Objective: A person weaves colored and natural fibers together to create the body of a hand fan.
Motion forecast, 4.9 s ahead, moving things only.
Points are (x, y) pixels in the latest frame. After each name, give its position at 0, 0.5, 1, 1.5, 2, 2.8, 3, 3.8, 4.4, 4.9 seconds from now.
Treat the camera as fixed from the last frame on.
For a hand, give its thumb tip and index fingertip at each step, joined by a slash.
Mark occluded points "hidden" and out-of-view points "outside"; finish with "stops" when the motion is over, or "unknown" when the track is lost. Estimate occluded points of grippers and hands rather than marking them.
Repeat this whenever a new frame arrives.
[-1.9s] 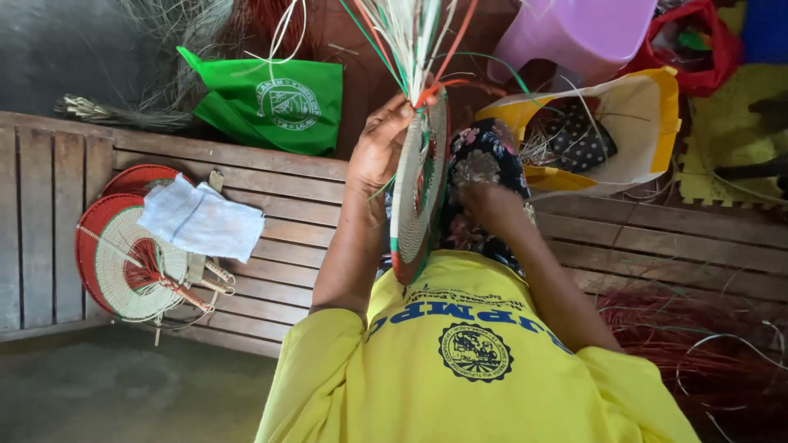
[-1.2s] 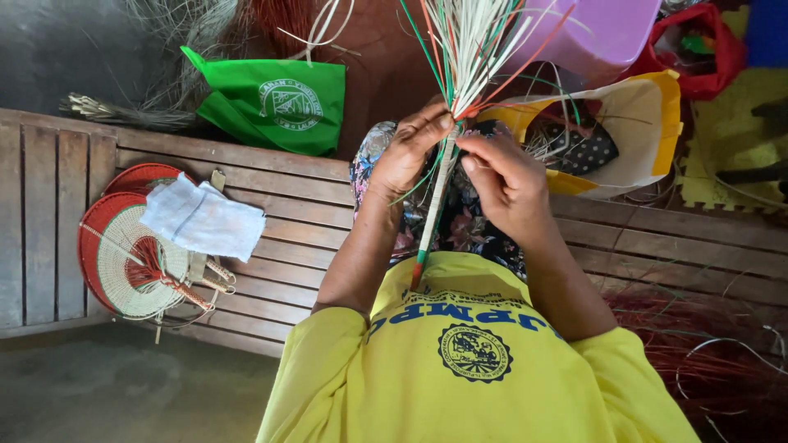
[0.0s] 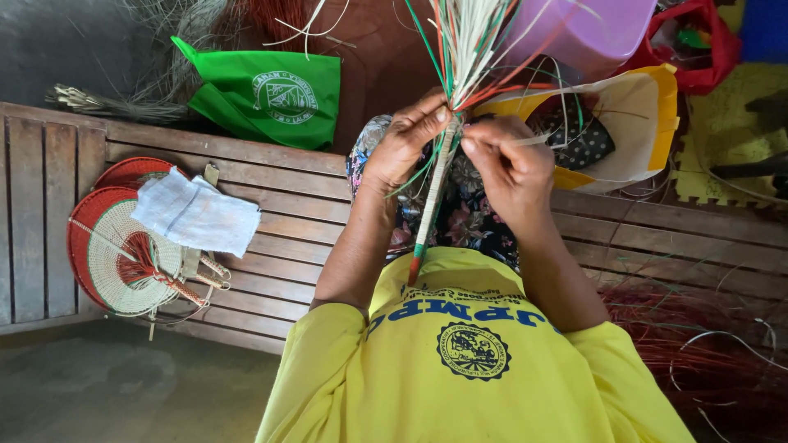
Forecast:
round woven fan with loose cream, green and orange fibers: (440, 170) (430, 173) (431, 173) (426, 177) (414, 181) (413, 178) (414, 177) (425, 194) (433, 186) (429, 184)
left hand: (449, 114)/(462, 96) (443, 111)/(462, 90) (435, 116)/(448, 95) (443, 127)/(457, 112) (427, 128)/(442, 109) (418, 130)/(428, 105) (404, 129)/(418, 106) (441, 150)/(458, 121) (450, 144)/(462, 113) (443, 135)/(453, 111)
right hand: (464, 138)/(464, 132) (439, 188)/(434, 183) (454, 187)/(438, 176) (461, 116)/(454, 101) (423, 132)/(430, 123) (429, 181)/(419, 177) (439, 195)/(427, 194) (449, 149)/(437, 152) (477, 105)/(470, 100) (458, 123)/(454, 109)

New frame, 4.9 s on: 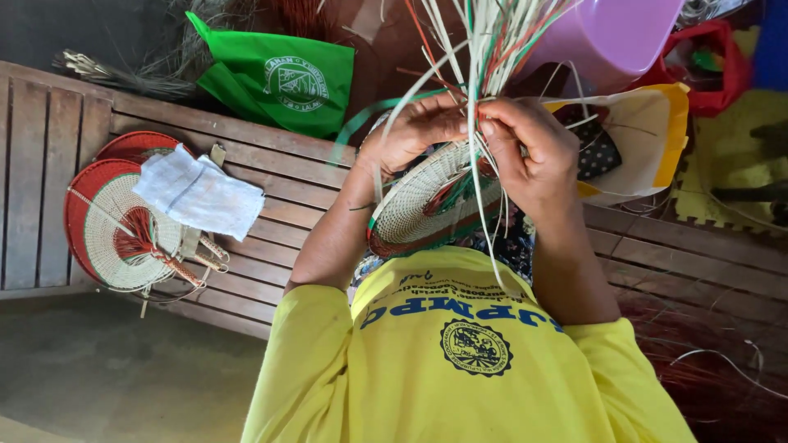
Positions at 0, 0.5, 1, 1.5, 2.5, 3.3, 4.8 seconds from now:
right hand: (487, 121)/(485, 106) (486, 104)/(494, 97) (508, 99)/(511, 94) (513, 122)/(502, 100) (489, 103)/(500, 90) (495, 116)/(494, 115) (524, 102)/(520, 102)

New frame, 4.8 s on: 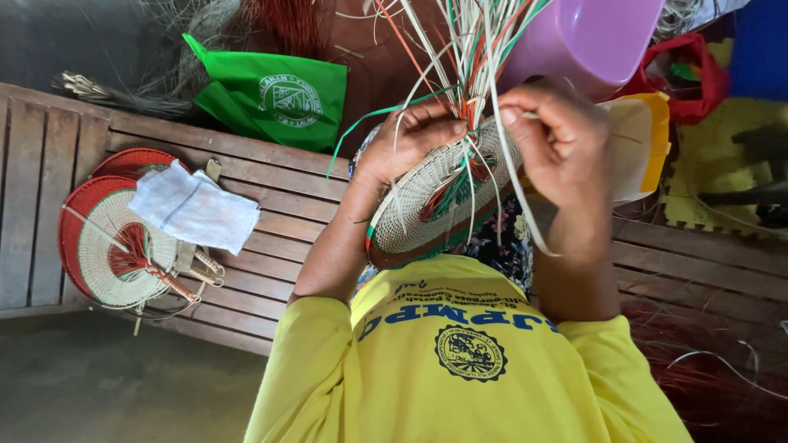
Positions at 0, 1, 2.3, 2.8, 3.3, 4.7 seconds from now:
left hand: (464, 129)/(472, 126) (467, 125)/(473, 109) (481, 122)/(486, 116) (484, 118)/(498, 109) (467, 113)/(472, 109) (463, 123)/(468, 115)
right hand: (507, 108)/(503, 108) (493, 100)/(497, 90) (488, 114)/(484, 111) (486, 108)/(496, 106) (468, 137)/(469, 131) (454, 106)/(481, 114)

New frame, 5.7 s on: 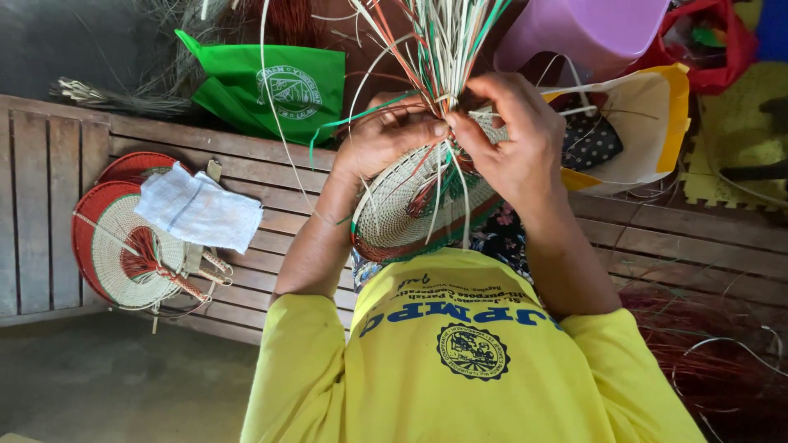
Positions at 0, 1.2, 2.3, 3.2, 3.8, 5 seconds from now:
left hand: (445, 129)/(452, 112) (440, 139)/(431, 141) (448, 130)/(458, 119) (449, 133)/(460, 112) (448, 129)/(459, 113) (430, 119)/(439, 115)

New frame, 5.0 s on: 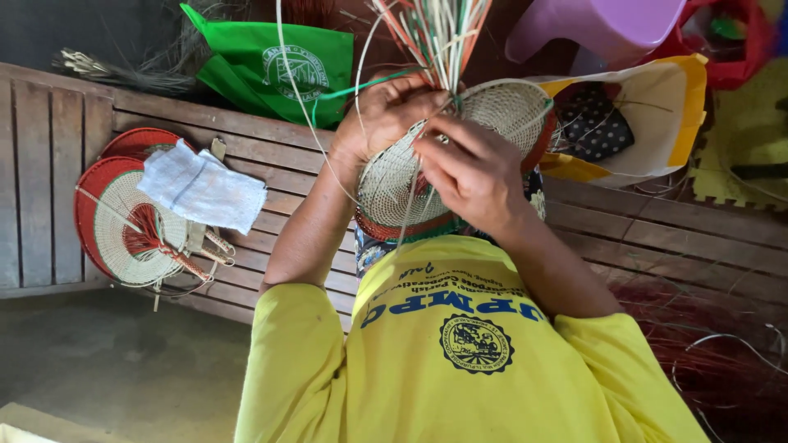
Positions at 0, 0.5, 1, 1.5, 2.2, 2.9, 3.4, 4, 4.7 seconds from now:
round woven fan with loose cream, green and orange fibers: (449, 150) (453, 153) (454, 151) (452, 150) (464, 157) (465, 160) stops
left hand: (446, 99)/(455, 95) (446, 100)/(457, 87) (447, 102)/(456, 87) (443, 110)/(459, 98) (465, 123)/(470, 116) (468, 118)/(479, 110) (470, 117)/(480, 106) stops
right hand: (420, 144)/(420, 140) (507, 110)/(504, 104) (427, 159)/(423, 151) (490, 136)/(480, 124) (469, 93)/(487, 87) (476, 112)/(478, 103) (475, 105)/(477, 103) (480, 114)/(480, 100) (512, 92)/(513, 101)

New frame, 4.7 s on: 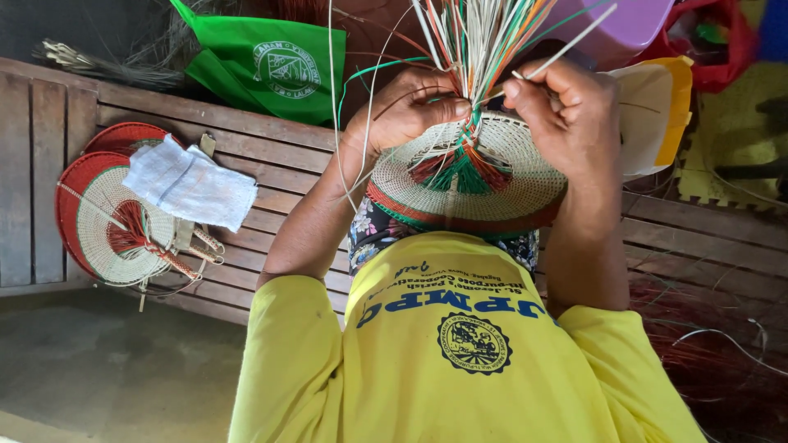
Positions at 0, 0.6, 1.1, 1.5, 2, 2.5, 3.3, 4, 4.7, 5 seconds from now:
left hand: (470, 111)/(481, 100) (470, 109)/(480, 105) (472, 108)/(478, 106) (472, 106)/(480, 104) (476, 112)/(471, 115) (458, 111)/(472, 104) (465, 108)/(474, 101) (467, 108)/(477, 95) (464, 107)/(474, 100) (458, 111)/(466, 100)
right hand: (508, 85)/(509, 94) (491, 100)/(484, 98) (470, 124)/(481, 110) (478, 108)/(482, 110) (510, 53)/(507, 65) (518, 56)/(523, 67) (479, 87)/(482, 93) (476, 78)/(490, 90) (461, 177)/(471, 183) (479, 218)/(475, 191)

